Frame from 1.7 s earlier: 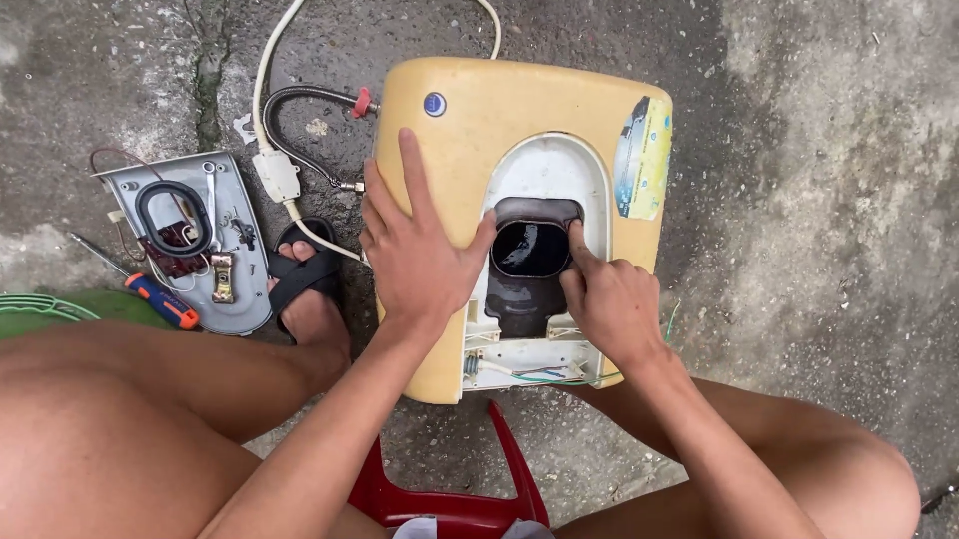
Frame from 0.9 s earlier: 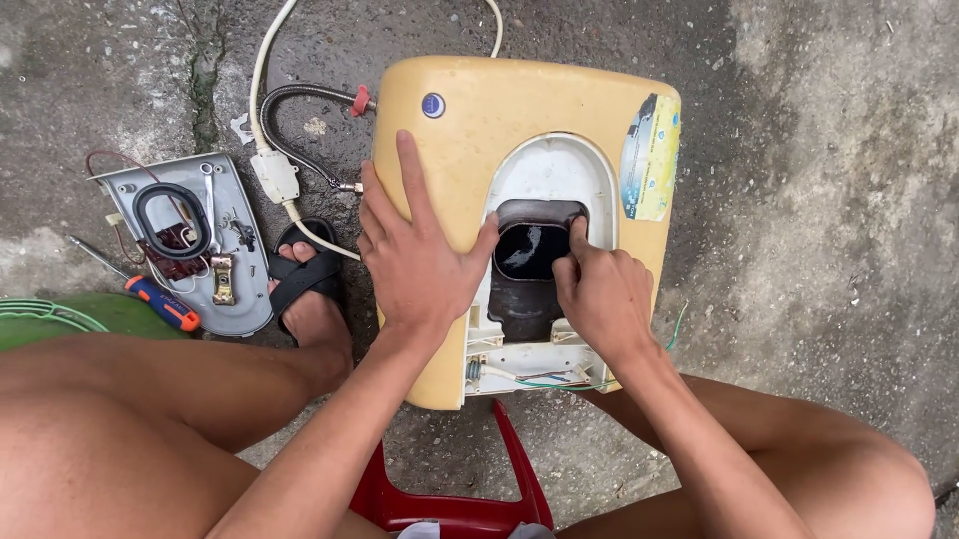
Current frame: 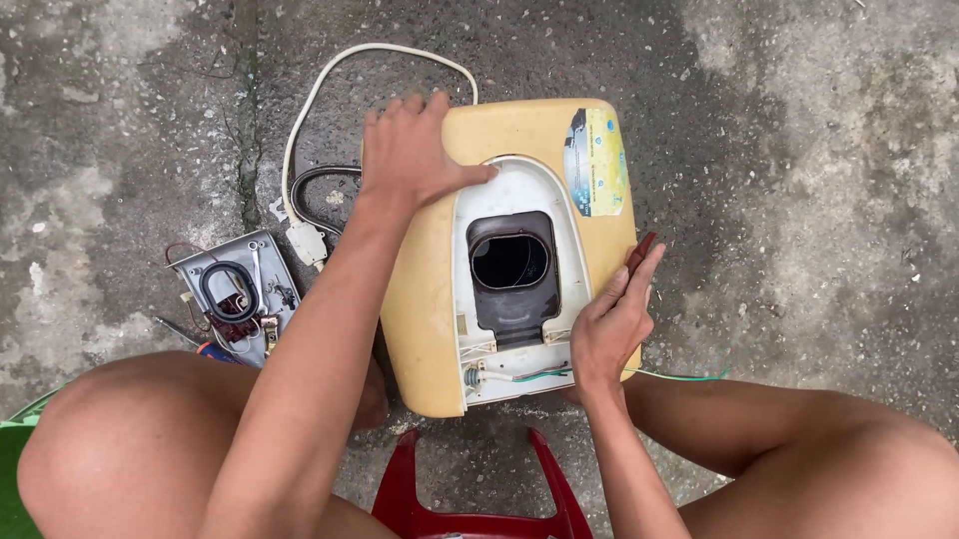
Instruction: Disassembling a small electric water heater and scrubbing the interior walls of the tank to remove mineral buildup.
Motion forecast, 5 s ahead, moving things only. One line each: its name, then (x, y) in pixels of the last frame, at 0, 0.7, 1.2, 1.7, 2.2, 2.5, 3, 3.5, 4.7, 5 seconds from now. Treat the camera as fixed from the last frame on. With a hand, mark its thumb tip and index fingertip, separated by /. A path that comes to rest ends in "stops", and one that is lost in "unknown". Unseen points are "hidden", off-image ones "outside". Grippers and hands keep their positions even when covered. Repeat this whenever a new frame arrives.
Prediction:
yellow electric water heater: (509, 252) (530, 248) (564, 258) (556, 268) (554, 265) (552, 265) (555, 263) (553, 264) stops
rolled reddish-brown sandpaper: (641, 252) (635, 186) (633, 134) (526, 282) (522, 269) (529, 258) (523, 257) (525, 242) stops
left hand: (502, 176)/(443, 115) (484, 181)/(416, 148) (482, 251)/(402, 255) (479, 249)/(406, 209) stops
right hand: (624, 274)/(664, 248) (625, 223)/(655, 184) (636, 169)/(648, 126) (533, 307)/(532, 286) (533, 301)/(517, 278) (542, 290)/(529, 267) (532, 283)/(520, 262) (543, 273)/(525, 246) (548, 279)/(525, 253) (546, 283)/(523, 259)

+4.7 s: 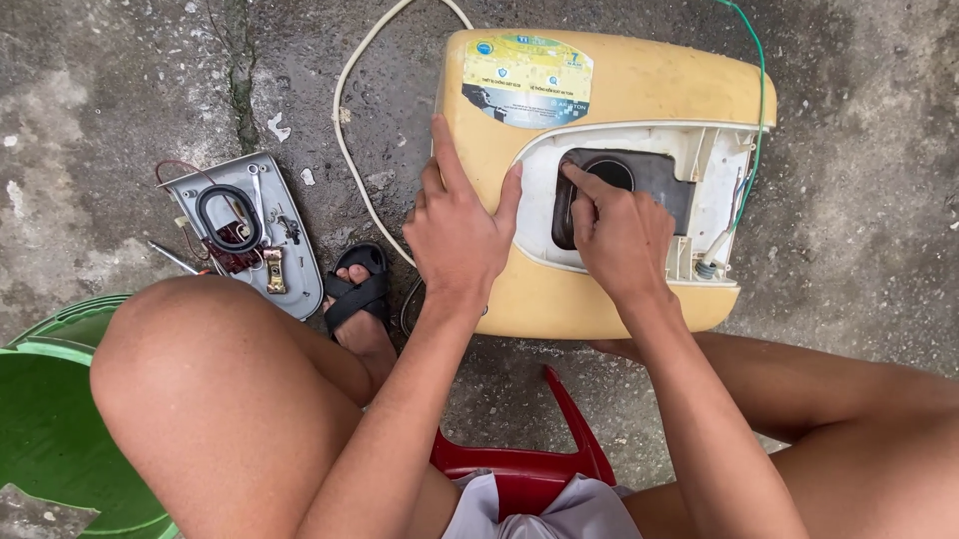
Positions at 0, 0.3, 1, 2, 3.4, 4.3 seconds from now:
rolled reddish-brown sandpaper: (568, 168) (566, 171) (562, 185) (562, 203) (561, 179) (561, 189)
right hand: (592, 210)/(566, 180) (588, 215)/(562, 187) (583, 225)/(559, 194) (583, 234)/(560, 201) (583, 216)/(562, 182) (580, 220)/(564, 188)

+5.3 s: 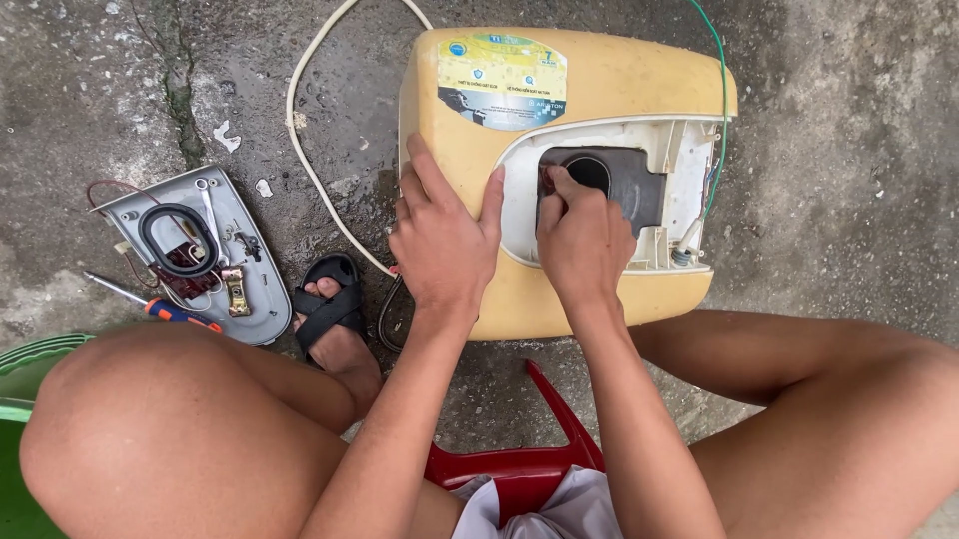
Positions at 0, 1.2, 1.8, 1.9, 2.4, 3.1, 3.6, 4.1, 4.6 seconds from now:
right hand: (558, 206)/(548, 177) (563, 197)/(553, 164) (562, 202)/(550, 171) (555, 216)/(544, 187) (562, 199)/(549, 171) (549, 224)/(537, 197) (559, 202)/(541, 179) (560, 197)/(540, 165) (551, 216)/(531, 192)

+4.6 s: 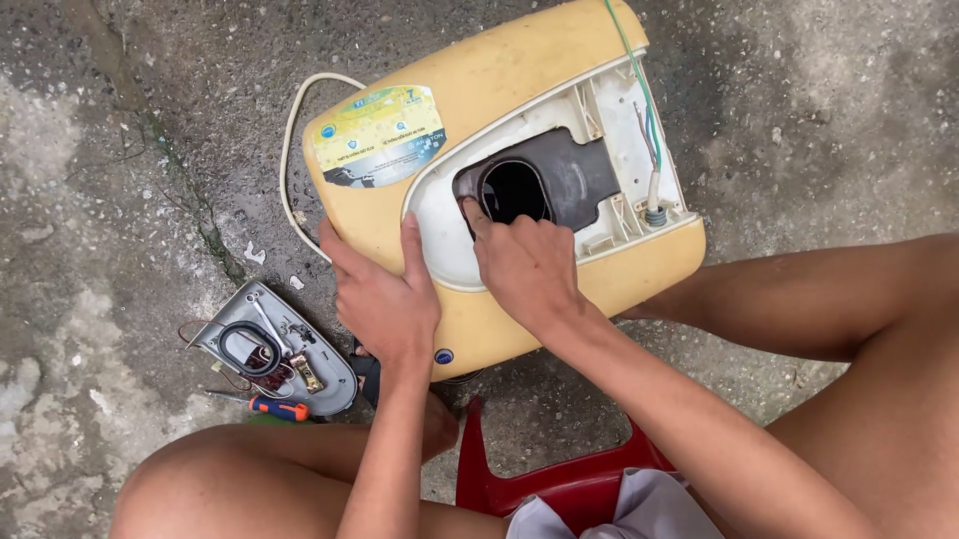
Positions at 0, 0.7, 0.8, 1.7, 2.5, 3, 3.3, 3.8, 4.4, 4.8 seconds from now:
yellow electric water heater: (506, 190) (509, 188) (507, 188) (488, 213) (497, 210) (497, 210) (497, 210) (484, 207) stops
rolled reddish-brown sandpaper: (465, 205) (460, 195) (458, 181) (515, 207) (489, 233) (519, 245) (487, 186) (474, 194) (490, 186) (481, 194)
left hand: (406, 216)/(327, 222) (407, 214)/(327, 219) (407, 214)/(326, 219) (400, 227)/(325, 225) (457, 214)/(460, 210) (499, 266)/(498, 271) (430, 260)/(378, 219) (433, 248)/(384, 205) stops
right hand: (487, 233)/(466, 216) (487, 215)/(459, 198) (485, 206)/(458, 189) (516, 195)/(501, 217) (533, 236)/(505, 239) (513, 225)/(504, 201) (499, 200)/(486, 168) (475, 193)/(463, 179) (483, 178)/(477, 174) (475, 189)/(466, 192)

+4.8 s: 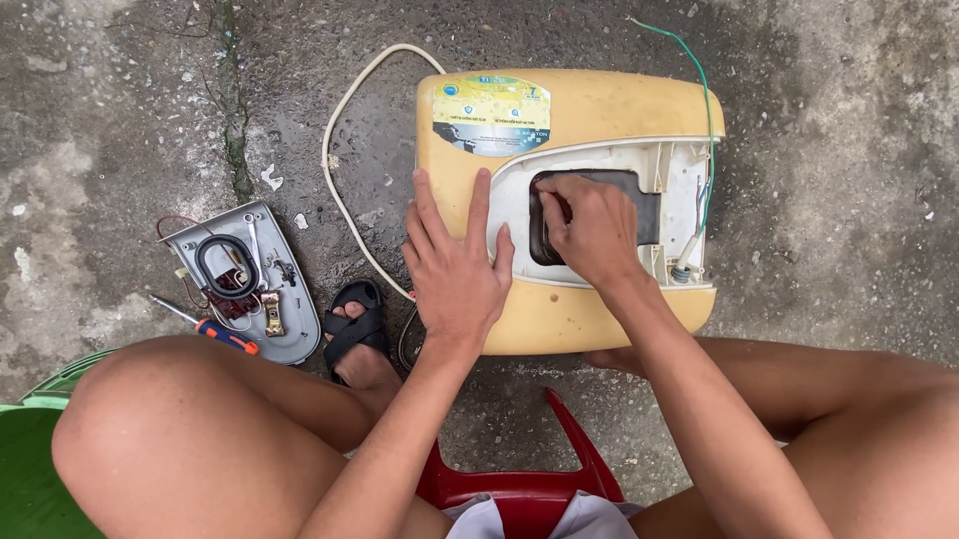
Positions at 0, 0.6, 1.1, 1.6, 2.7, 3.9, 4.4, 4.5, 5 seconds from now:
rolled reddish-brown sandpaper: (553, 198) (555, 188) (547, 201) (550, 183) (542, 193) (541, 214) (537, 214) (542, 194) (548, 258)
right hand: (550, 192)/(539, 191) (553, 186)/(545, 179) (546, 189)/(536, 183) (547, 187)/(534, 187) (546, 199)/(538, 211) (551, 221)/(554, 243) (551, 215)/(553, 242) (551, 207)/(556, 233) (554, 254)/(552, 267)

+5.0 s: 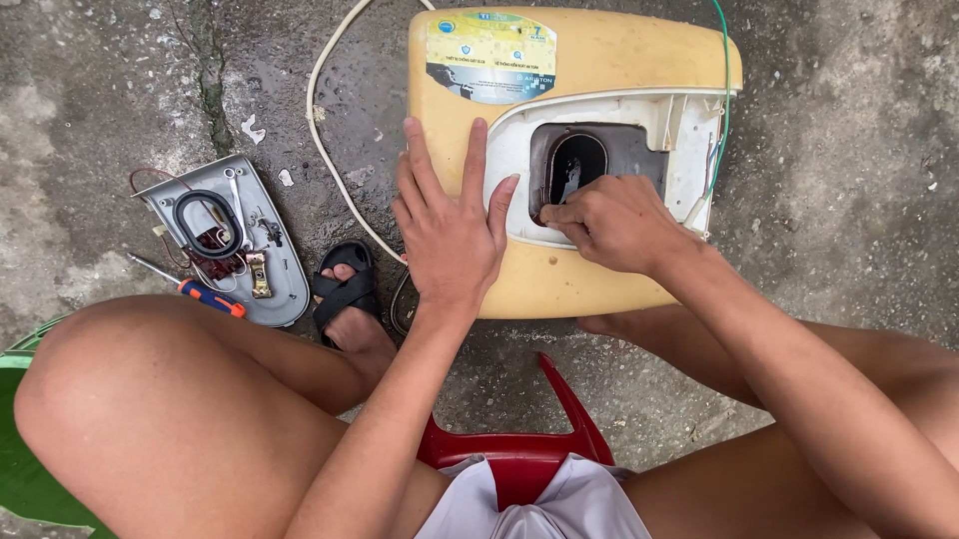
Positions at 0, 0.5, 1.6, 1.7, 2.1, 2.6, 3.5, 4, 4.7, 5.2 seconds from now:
yellow electric water heater: (568, 163) (570, 153) (582, 150) (582, 144) (575, 154) (581, 170) (574, 171) (576, 170) (575, 163) (572, 159)
rolled reddish-brown sandpaper: (548, 222) (557, 215) (543, 148) (541, 178) (555, 155) (568, 141) (645, 144) (617, 139) (628, 132) (644, 127)
left hand: (516, 180)/(477, 121) (515, 181)/(480, 122) (513, 174)/(485, 118) (513, 173)/(485, 117) (515, 173)/(482, 118) (489, 176)/(476, 125) stops
right hand: (555, 217)/(552, 231) (560, 213)/(564, 229) (552, 159)/(546, 157) (545, 175)/(543, 170) (547, 158)/(545, 161) (557, 136)/(561, 130) (639, 142)/(645, 141) (621, 145)/(623, 139) (610, 134)/(610, 123) (634, 132)/(648, 114)

